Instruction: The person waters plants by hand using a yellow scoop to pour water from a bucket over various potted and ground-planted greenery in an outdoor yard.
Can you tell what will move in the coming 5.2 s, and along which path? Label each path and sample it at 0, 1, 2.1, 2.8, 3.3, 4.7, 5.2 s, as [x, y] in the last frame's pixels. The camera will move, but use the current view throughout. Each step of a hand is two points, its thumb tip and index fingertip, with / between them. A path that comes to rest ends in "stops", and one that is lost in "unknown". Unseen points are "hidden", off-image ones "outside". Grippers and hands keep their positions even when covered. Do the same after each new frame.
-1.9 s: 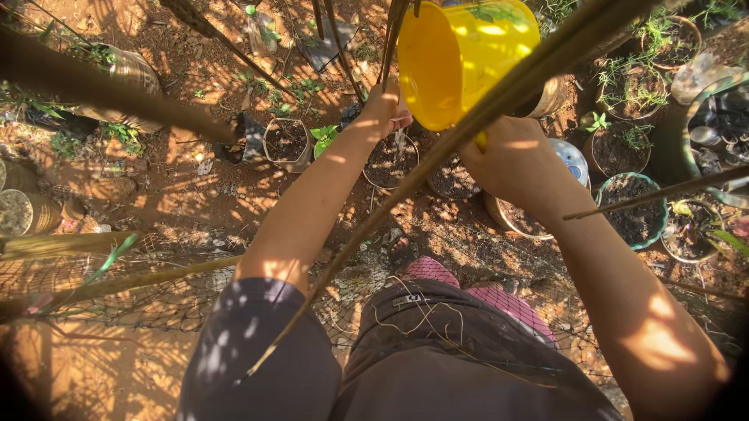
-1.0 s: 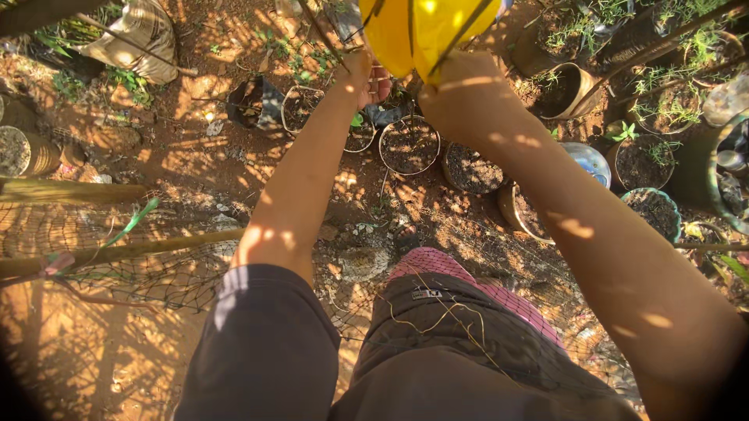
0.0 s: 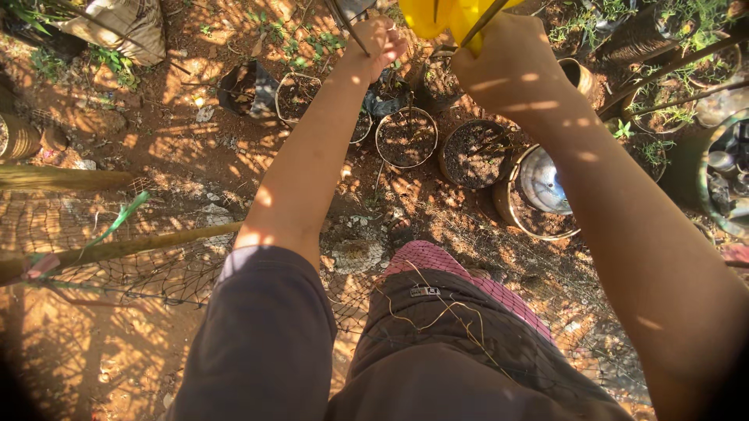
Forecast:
yellow plastic scoop: [451, 14] outside [387, 11] [498, 46] [604, 110] outside outside
left hand: [387, 25]/[392, 24] outside [332, 12]/[343, 27] [437, 44]/[448, 53] [456, 44]/[463, 48] outside outside
right hand: [467, 51]/[477, 56] [466, 15]/[477, 4] [412, 41]/[426, 45] [514, 109]/[534, 104] [601, 192]/[615, 178] outside outside

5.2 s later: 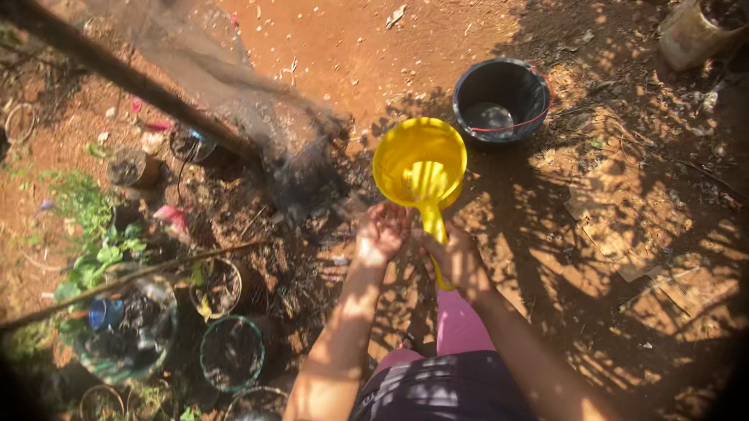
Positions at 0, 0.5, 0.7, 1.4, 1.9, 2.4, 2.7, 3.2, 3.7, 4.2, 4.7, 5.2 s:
yellow plastic scoop: [420, 165] [494, 49] [518, 54] [568, 111] [598, 140] [596, 42] outside outside outside outside outside [604, 109]
black bucket with red handle: [501, 102] [501, 102] [501, 102] [498, 111] [539, 58] outside outside outside outside outside outside [521, 47]
left hand: [380, 203]/[381, 207] [450, 111]/[456, 116] [463, 116]/[466, 122] [459, 131]/[459, 139] [504, 54]/[504, 51] outside outside outside outside outside outside [485, 70]/[484, 71]
right hand: [423, 229]/[421, 236] [484, 93]/[478, 105] [509, 91]/[502, 107] [551, 128]/[540, 136] [579, 151]/[568, 159] [573, 67]/[560, 83] outside/[600, 19] outside outside outside [622, 1]/[609, 14] [575, 123]/[568, 131]

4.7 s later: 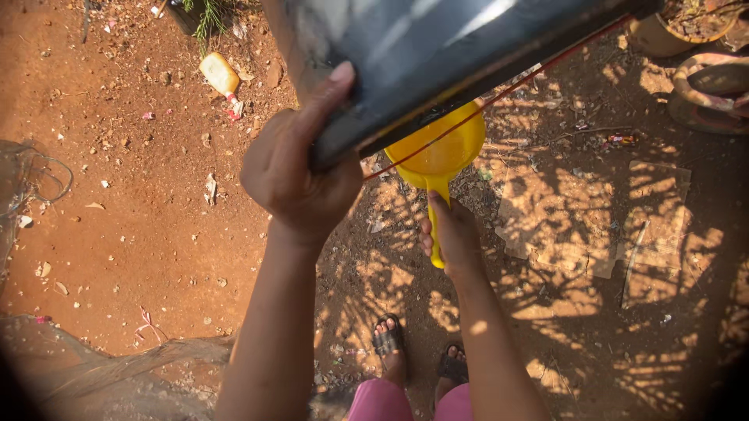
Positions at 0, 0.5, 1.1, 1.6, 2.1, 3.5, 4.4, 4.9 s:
yellow plastic scoop: [437, 146] [489, 230] [451, 192] [464, 229] outside hidden hidden hidden
black bucket with red handle: [433, 53] [353, 168] [360, 209] [350, 209] [350, 209] hidden hidden hidden
left hand: [339, 113]/[331, 71] [338, 225]/[338, 224] [365, 257]/[370, 250] [404, 268]/[461, 254] outside unknown
right hand: [432, 194]/[429, 208] [476, 274]/[475, 282] [439, 242]/[438, 253] [452, 310]/[438, 325] outside unknown

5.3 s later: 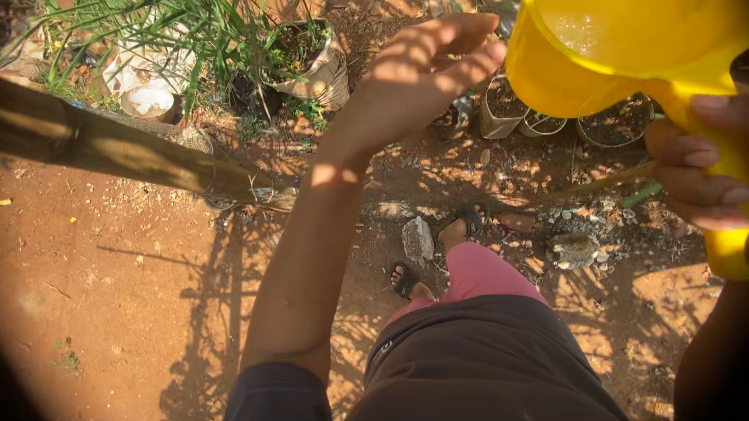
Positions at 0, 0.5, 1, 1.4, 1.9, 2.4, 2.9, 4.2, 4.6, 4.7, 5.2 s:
yellow plastic scoop: [626, 53] outside outside outside outside outside outside outside outside outside outside
left hand: [464, 43]/outside outside outside outside outside outside outside outside outside outside outside
right hand: [699, 103]/[706, 154] outside/[639, 3] outside outside outside outside outside outside outside outside outside

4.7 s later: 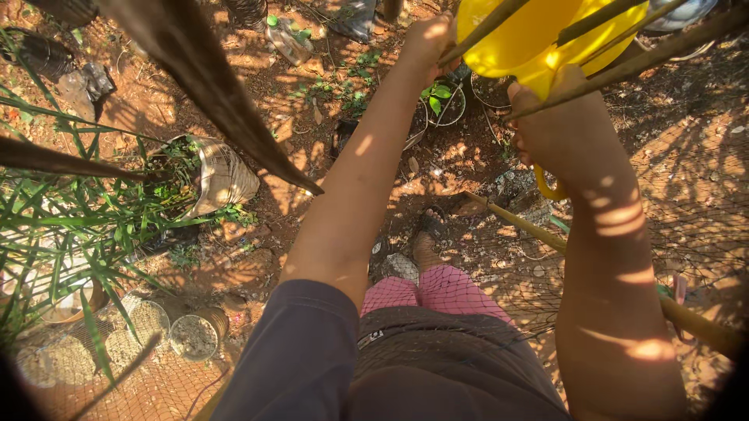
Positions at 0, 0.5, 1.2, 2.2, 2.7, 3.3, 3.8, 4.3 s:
yellow plastic scoop: [544, 35] [487, 49] [220, 190] outside outside outside outside outside
left hand: [446, 17]/[455, 30] [411, 16]/[420, 28] [122, 210]/[151, 208] outside outside outside outside outside
right hand: [514, 87]/[534, 97] [491, 98]/[488, 109] [288, 247]/[292, 248] outside outside outside outside outside

